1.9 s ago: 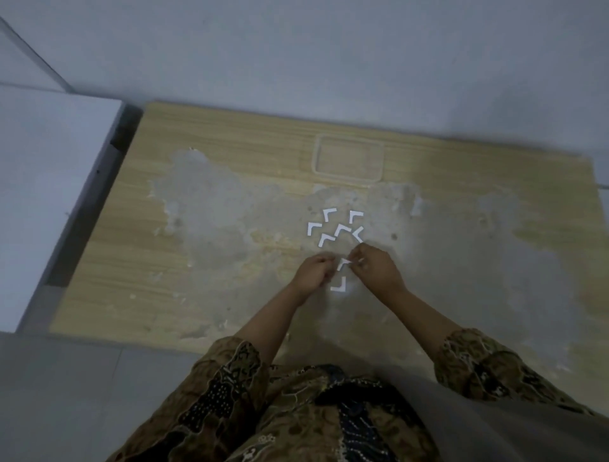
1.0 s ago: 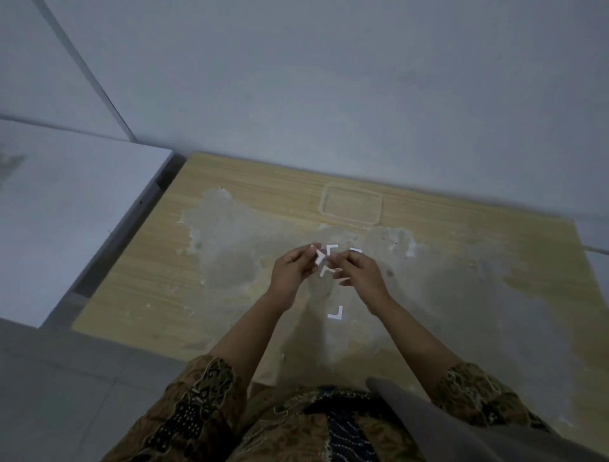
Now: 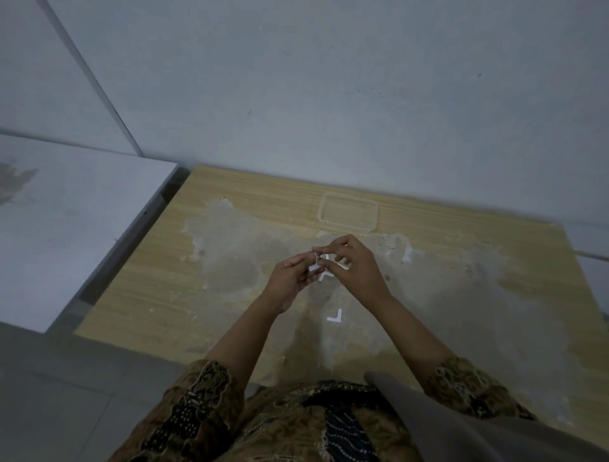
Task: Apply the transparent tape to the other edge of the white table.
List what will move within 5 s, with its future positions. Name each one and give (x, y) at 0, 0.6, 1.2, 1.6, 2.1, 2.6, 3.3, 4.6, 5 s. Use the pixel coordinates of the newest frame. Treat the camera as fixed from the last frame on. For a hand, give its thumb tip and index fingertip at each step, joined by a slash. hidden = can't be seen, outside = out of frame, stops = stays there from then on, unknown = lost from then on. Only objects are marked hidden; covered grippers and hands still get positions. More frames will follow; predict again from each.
transparent L-shaped corner tape: (315, 264) (317, 265) (314, 262) (310, 262) (306, 264) (301, 272) (304, 260) (218, 283) (110, 304)
white L-shaped backing paper: hidden hidden hidden hidden (316, 260) (328, 289) (335, 299) stops
left hand: (313, 258)/(321, 255) (315, 258)/(324, 253) (312, 256)/(322, 251) (308, 255)/(317, 248) (302, 255)/(308, 248) (302, 262)/(307, 255) (300, 252)/(307, 246) (213, 284)/(212, 269) (107, 309)/(109, 293)
right hand: (320, 259)/(315, 248) (326, 255)/(322, 253) (325, 254)/(324, 255) (323, 258)/(324, 258) (319, 266)/(320, 266) (339, 284)/(341, 288) (328, 273)/(326, 262) (228, 288)/(231, 288) (112, 312)/(118, 312)

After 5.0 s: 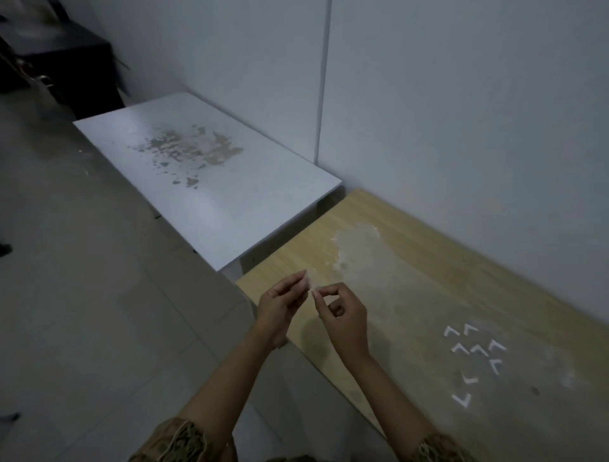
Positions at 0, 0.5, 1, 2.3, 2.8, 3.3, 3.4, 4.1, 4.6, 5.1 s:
transparent L-shaped corner tape: (311, 284) (150, 253) (107, 207) (57, 118) (55, 104) (70, 113) (70, 115) (74, 121) stops
left hand: (305, 286)/(307, 273) (139, 255)/(145, 246) (100, 208)/(106, 205) (52, 117)/(57, 120) (51, 103)/(53, 105) (67, 113)/(69, 113) (68, 113)/(70, 113) (73, 121)/(72, 120) (74, 122)/(74, 122) (73, 122)/(75, 125)
right hand: (316, 292)/(318, 294) (158, 252)/(160, 251) (106, 196)/(106, 196) (58, 117)/(61, 120) (55, 103)/(58, 107) (67, 114)/(69, 119) (67, 116)/(68, 119) (72, 121)/(73, 124) (75, 124)/(76, 127) (75, 124)/(77, 128)

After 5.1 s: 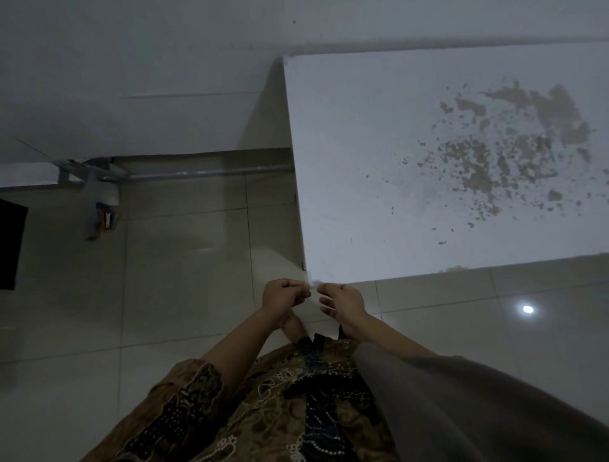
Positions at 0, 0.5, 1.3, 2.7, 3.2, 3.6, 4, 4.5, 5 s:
left hand: (307, 289)/(305, 289) (310, 287)/(308, 288) (310, 278)/(309, 283) (313, 271)/(311, 277) (311, 269)/(308, 281) (311, 267)/(309, 279) (312, 286)/(311, 284) (313, 283)/(311, 285) (313, 272)/(311, 275)

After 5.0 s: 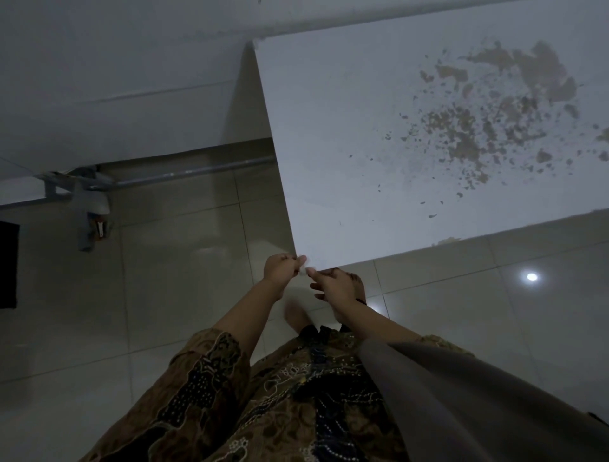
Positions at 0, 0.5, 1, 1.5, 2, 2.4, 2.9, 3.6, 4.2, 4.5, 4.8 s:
left hand: (304, 258)/(303, 261) (303, 257)/(301, 261) (305, 271)/(301, 265) (304, 268)/(304, 269) (307, 258)/(306, 262) (303, 254)/(302, 265) (306, 255)/(304, 262) (301, 257)/(303, 262) (304, 268)/(305, 271) (305, 269)/(291, 262) (373, 259)/(355, 242)
right hand: (308, 268)/(313, 272) (308, 267)/(313, 268) (312, 263)/(313, 268) (311, 263)/(311, 270) (310, 267)/(314, 277) (311, 267)/(314, 267) (302, 270)/(309, 268) (316, 263)/(314, 273) (315, 263)/(312, 271) (353, 273)/(347, 280) (448, 264)/(438, 271)

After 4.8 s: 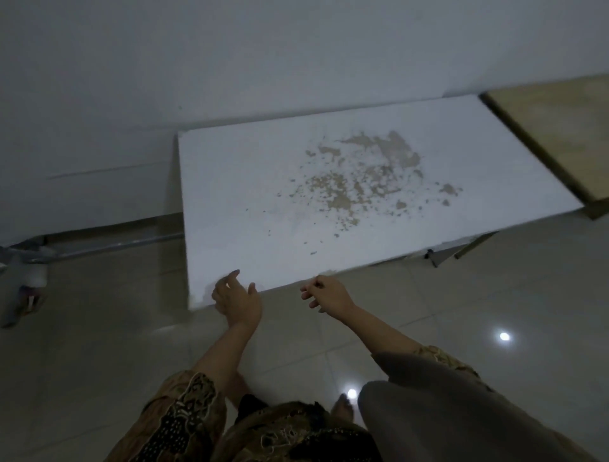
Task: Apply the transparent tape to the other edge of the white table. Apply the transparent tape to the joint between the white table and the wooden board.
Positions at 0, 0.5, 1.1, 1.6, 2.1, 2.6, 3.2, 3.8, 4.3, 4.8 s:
left hand: (251, 287)/(238, 274) (421, 240)/(429, 236) (547, 177)/(554, 176) outside outside outside outside outside outside outside
right hand: (310, 286)/(308, 294) (479, 238)/(467, 244) (588, 174)/(574, 178) outside outside outside outside outside outside outside

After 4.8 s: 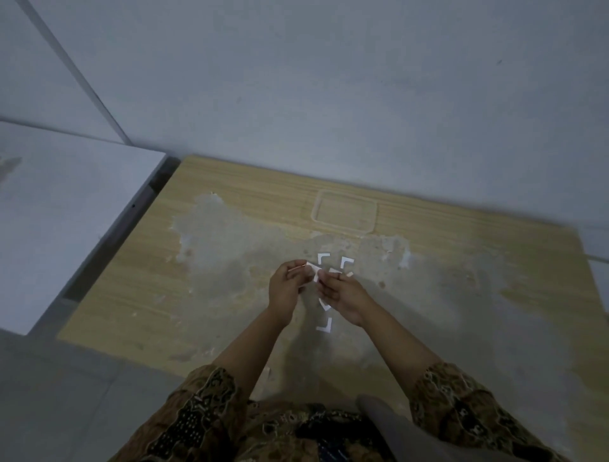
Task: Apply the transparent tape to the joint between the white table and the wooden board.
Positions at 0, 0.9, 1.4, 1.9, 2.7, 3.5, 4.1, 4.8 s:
transparent L-shaped corner tape: (315, 271) (309, 280) (307, 285) (311, 283) (306, 280) (301, 284) (300, 276) (237, 279)
white L-shaped backing paper: hidden hidden hidden hidden (312, 275) (340, 311) (336, 314) (336, 314)
left hand: (310, 269)/(307, 263) (306, 280)/(315, 274) (304, 283)/(313, 280) (309, 280)/(319, 276) (300, 275)/(309, 268) (300, 281)/(306, 275) (296, 272)/(303, 266) (226, 278)/(223, 284)
right hand: (319, 275)/(319, 275) (312, 276)/(310, 267) (309, 280)/(307, 275) (325, 274)/(316, 276) (316, 280)/(317, 286) (349, 309)/(353, 319) (327, 288)/(324, 283) (233, 277)/(233, 267)

